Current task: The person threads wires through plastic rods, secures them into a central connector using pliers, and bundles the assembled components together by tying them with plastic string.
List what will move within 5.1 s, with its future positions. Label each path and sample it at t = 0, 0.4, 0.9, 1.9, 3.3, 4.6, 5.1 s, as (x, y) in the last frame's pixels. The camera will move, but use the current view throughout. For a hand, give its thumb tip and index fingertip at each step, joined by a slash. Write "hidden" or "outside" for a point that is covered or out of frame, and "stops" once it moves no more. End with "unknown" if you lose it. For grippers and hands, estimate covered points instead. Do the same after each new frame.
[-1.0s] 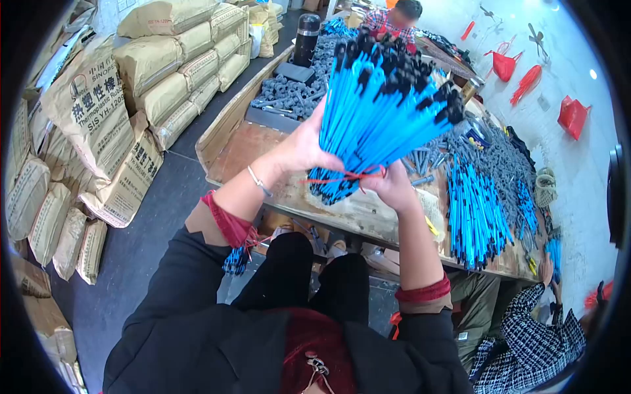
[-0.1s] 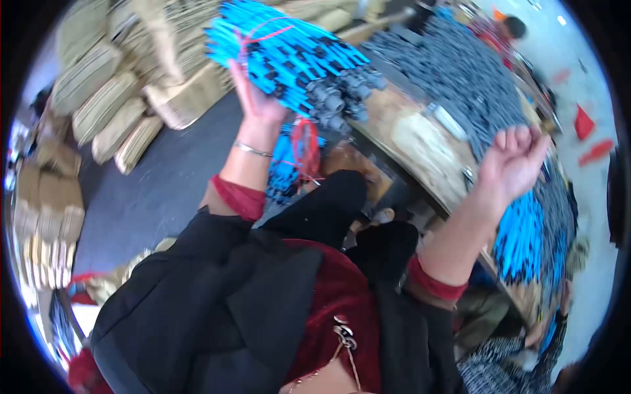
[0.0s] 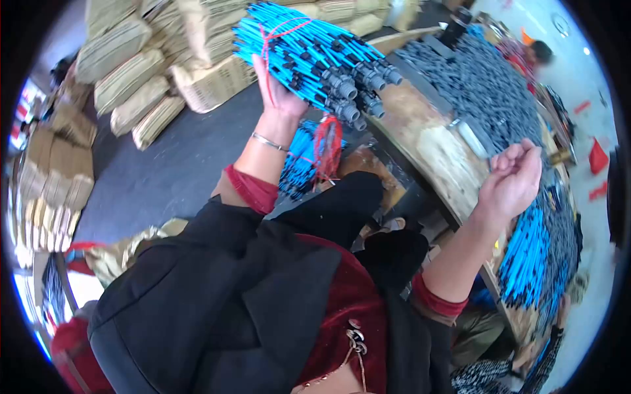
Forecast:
tied bundle of blue plastic rods: (308, 59) (265, 95) (235, 167) (273, 141) stops
left hand: (254, 48)/(294, 28) (219, 89)/(253, 73) (218, 146)/(228, 151) (275, 145)/(275, 140) (362, 258)/(368, 246) (345, 259)/(348, 257) (245, 231)/(241, 231)
right hand: (536, 150)/(522, 140) (432, 138)/(430, 136) (390, 122)/(389, 112) (375, 103)/(384, 97) (416, 296)/(426, 294) (358, 282)/(359, 271) (423, 259)/(430, 255)

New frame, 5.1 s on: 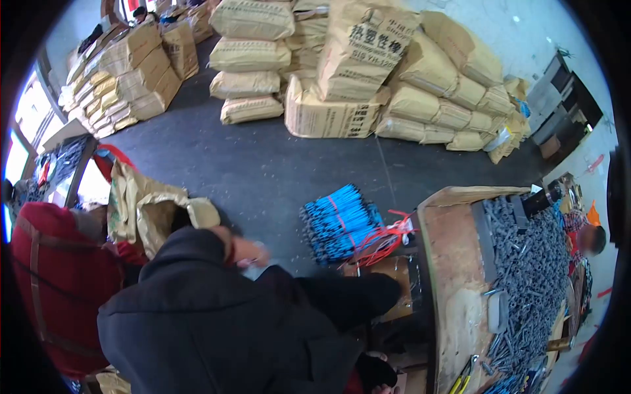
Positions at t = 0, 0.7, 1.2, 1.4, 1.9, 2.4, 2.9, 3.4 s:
left hand: (263, 266)/(260, 263) (280, 258)/(276, 254) (290, 255)/(288, 250) (302, 254)/(302, 248) (457, 379)/(480, 377) outside outside (468, 376)/(502, 368)
right hand: (388, 385)/(396, 384) (382, 371)/(384, 369) (378, 381)/(382, 377) (412, 391)/(416, 387) outside unknown

